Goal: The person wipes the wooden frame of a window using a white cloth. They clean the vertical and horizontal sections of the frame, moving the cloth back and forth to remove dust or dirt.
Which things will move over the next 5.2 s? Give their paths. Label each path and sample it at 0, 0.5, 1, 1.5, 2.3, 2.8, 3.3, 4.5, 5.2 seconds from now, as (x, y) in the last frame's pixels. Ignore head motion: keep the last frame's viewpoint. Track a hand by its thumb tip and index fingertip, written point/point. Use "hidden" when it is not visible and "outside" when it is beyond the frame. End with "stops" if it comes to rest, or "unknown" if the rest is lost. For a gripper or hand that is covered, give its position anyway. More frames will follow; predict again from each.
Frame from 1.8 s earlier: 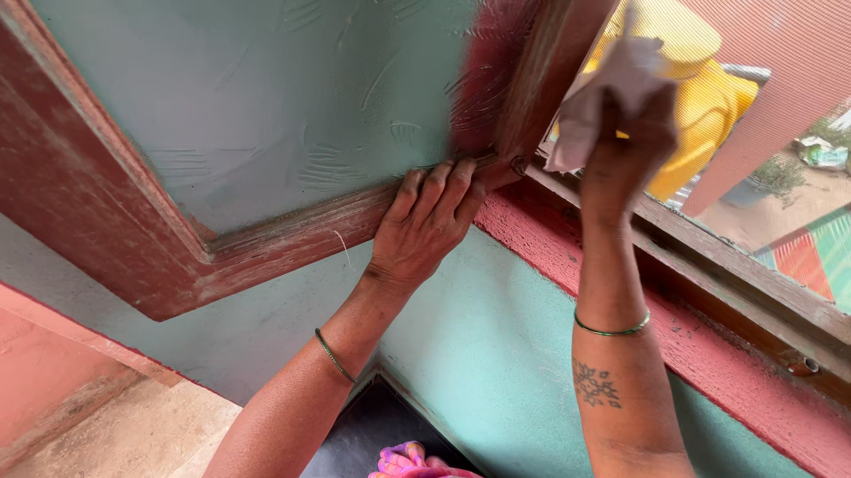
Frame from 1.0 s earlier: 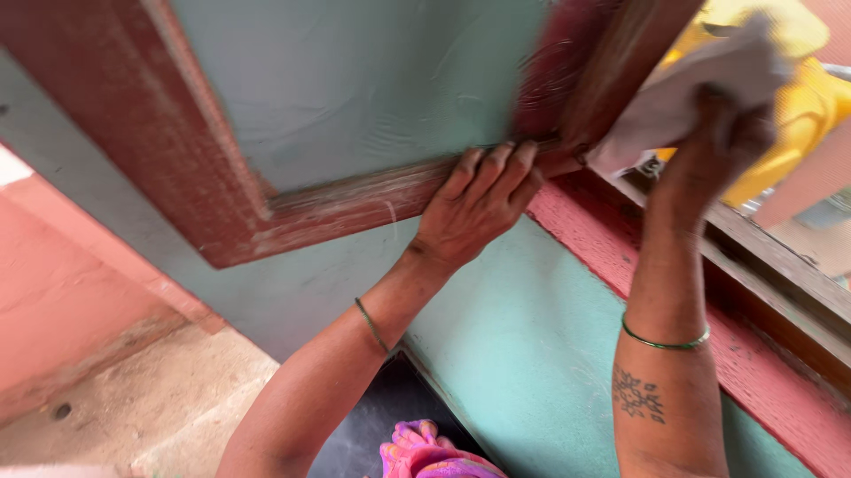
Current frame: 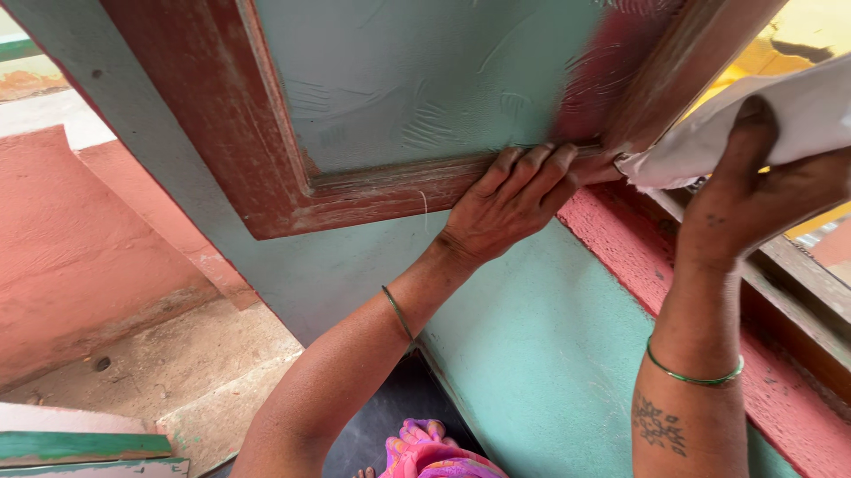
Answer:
white cloth: (745, 126) (607, 165) (618, 171) (567, 199) (406, 209) (254, 157) (162, 74) (441, 154) (723, 167)
wooden window shutter with frosted glass: (419, 86) (426, 81) (426, 71) (456, 73) (425, 55) (385, 27) (400, 45) (415, 42) (422, 83)
left hand: (560, 185)/(566, 165) (557, 177)/(561, 155) (559, 190)/(566, 168) (518, 229)/(536, 194) (331, 273)/(305, 208) (292, 278)/(285, 213) (293, 282)/(303, 231) (374, 259)/(363, 228) (443, 203)/(441, 180)
right hand: (754, 126)/(772, 116) (568, 192)/(587, 176) (585, 201)/(615, 169) (543, 222)/(554, 200) (403, 235)/(402, 221) (242, 196)/(259, 190) (134, 132)/(112, 110) (415, 195)/(416, 186) (709, 186)/(705, 175)

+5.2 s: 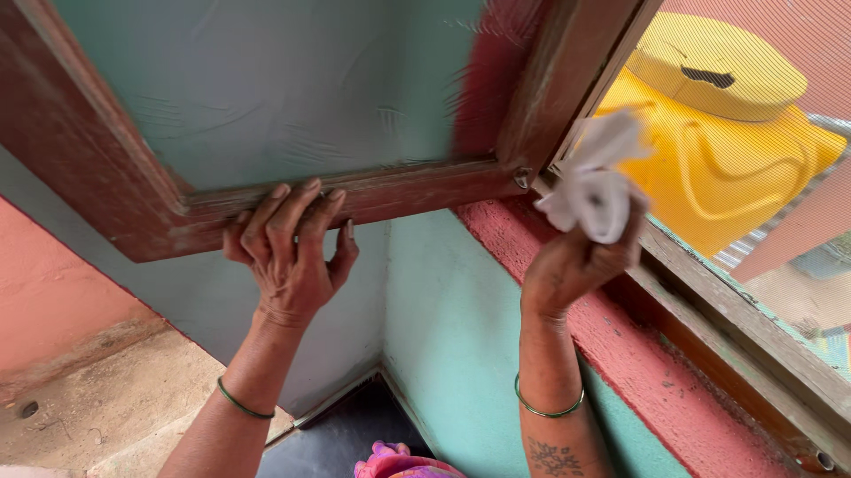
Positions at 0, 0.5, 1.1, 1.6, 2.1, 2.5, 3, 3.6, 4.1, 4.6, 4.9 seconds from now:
white cloth: (594, 179) (555, 148) (651, 152) (544, 177) (696, 288) (773, 395) outside outside outside outside outside
wooden window shutter with frosted glass: (299, 100) (289, 99) (271, 88) (280, 86) (507, 163) stops
left hand: (344, 220)/(336, 196) (344, 224)/(331, 201) (324, 225)/(313, 193) (325, 233)/(319, 215) (525, 319)/(537, 277) (722, 391)/(785, 357) outside outside outside outside outside/(845, 449)
right hand: (584, 197)/(580, 187) (518, 167)/(556, 137) (629, 173)/(644, 156) (528, 214)/(525, 186) (718, 326)/(682, 267) (762, 448)/(732, 389) outside outside outside outside outside

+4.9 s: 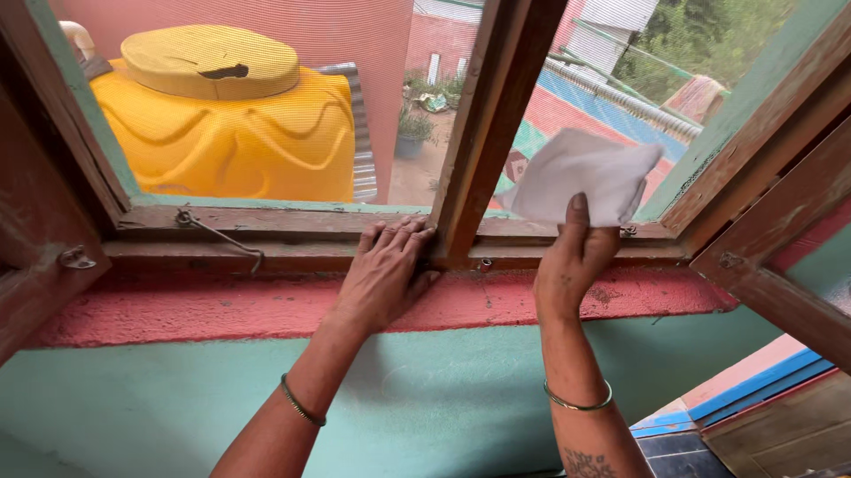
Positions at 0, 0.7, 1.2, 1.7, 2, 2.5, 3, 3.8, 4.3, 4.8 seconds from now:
white cloth: (585, 177) (489, 217) (552, 153) (491, 202) (625, 90) (508, 152) (511, 230) (444, 68) (425, 27) (451, 62)
left hand: (437, 272)/(428, 226) (440, 255)/(434, 211) (440, 255)/(431, 207) (435, 260)/(426, 210) (435, 265)/(427, 213) (434, 263)/(427, 211) (502, 257)/(502, 166) (446, 110)/(455, 67) (449, 62)/(440, 26) (469, 100)/(456, 67)
right hand: (568, 204)/(563, 191) (505, 237)/(496, 221) (542, 186)/(543, 168) (504, 215)/(494, 199) (599, 114)/(605, 102) (503, 185)/(506, 159) (508, 237)/(500, 210) (481, 180)/(484, 156) (492, 171)/(485, 175) (507, 198)/(486, 227)

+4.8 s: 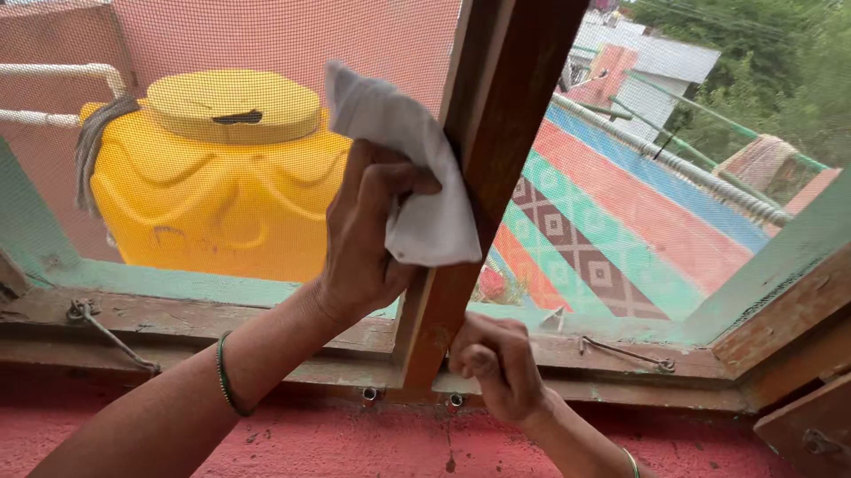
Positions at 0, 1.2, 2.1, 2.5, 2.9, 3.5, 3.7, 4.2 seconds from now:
white cloth: (415, 166) (461, 153) (387, 263) (406, 240) (407, 316) (405, 309) (442, 287) (444, 321)
left hand: (440, 216)/(421, 174) (465, 173)/(457, 101) (395, 314)/(397, 253) (457, 315)/(433, 250) (428, 354)/(422, 321) (434, 350)/(429, 328) (450, 333)/(445, 300) (453, 387)/(452, 346)
right hand: (494, 344)/(471, 363) (465, 360)/(465, 374) (456, 359)/(457, 373) (458, 366)/(451, 371) (455, 357)/(444, 358) (436, 359)/(440, 333) (436, 358)/(442, 335) (434, 368)/(443, 348)

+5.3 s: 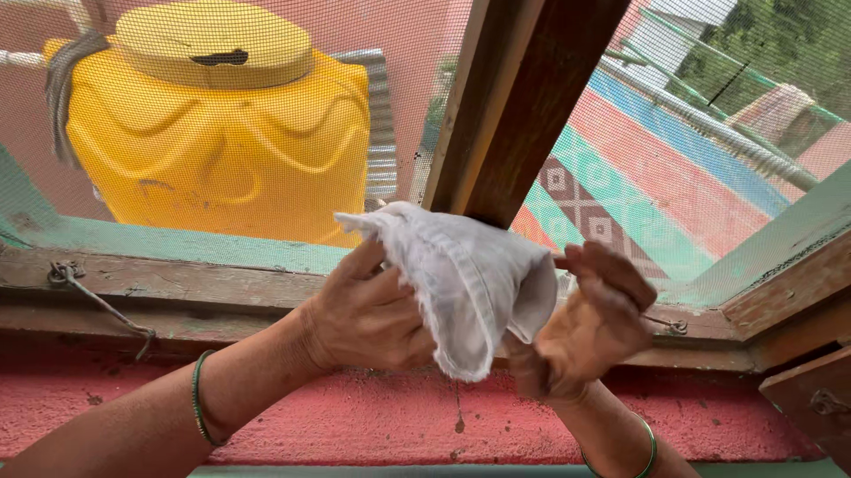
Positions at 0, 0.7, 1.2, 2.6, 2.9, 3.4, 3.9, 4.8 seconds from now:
white cloth: (465, 279) (447, 255) (650, 175) (534, 242) (540, 264) (515, 301) (531, 294) (527, 274)
left hand: (469, 313)/(475, 284) (455, 347)/(452, 302) (477, 312)/(491, 259) (475, 311)/(461, 225) (482, 315)/(460, 232) (480, 332)/(462, 234) (476, 340)/(459, 237) (465, 338)/(449, 243)
right hand: (512, 324)/(588, 278) (456, 321)/(478, 306) (680, 203)/(701, 207) (519, 270)/(509, 263) (538, 277)/(531, 275) (513, 289)/(516, 281) (554, 271)/(538, 261) (514, 273)/(520, 239)

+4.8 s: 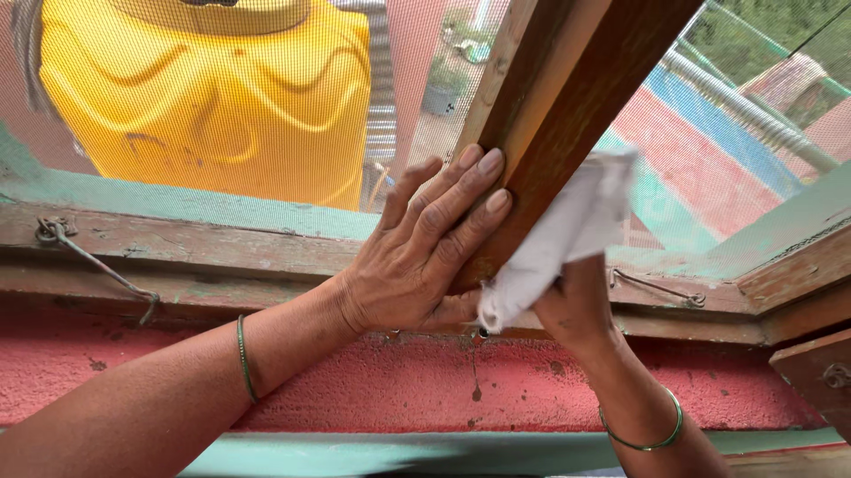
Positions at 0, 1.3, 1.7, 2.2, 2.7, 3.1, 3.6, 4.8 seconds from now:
white cloth: (565, 232) (682, 184) (588, 184) (527, 265) (494, 323) (522, 300) (577, 208) (578, 193)
left hand: (501, 296)/(499, 193) (493, 283)/(504, 223) (488, 286)/(485, 209) (494, 314)/(477, 199) (499, 313)/(482, 200) (498, 305)/(483, 198) stops
right hand: (551, 231)/(560, 194) (628, 210)/(716, 186) (550, 211)/(583, 183) (519, 243)/(528, 199) (488, 282)/(481, 256) (528, 267)/(534, 246) (535, 212)/(576, 183) (540, 227)/(596, 169)

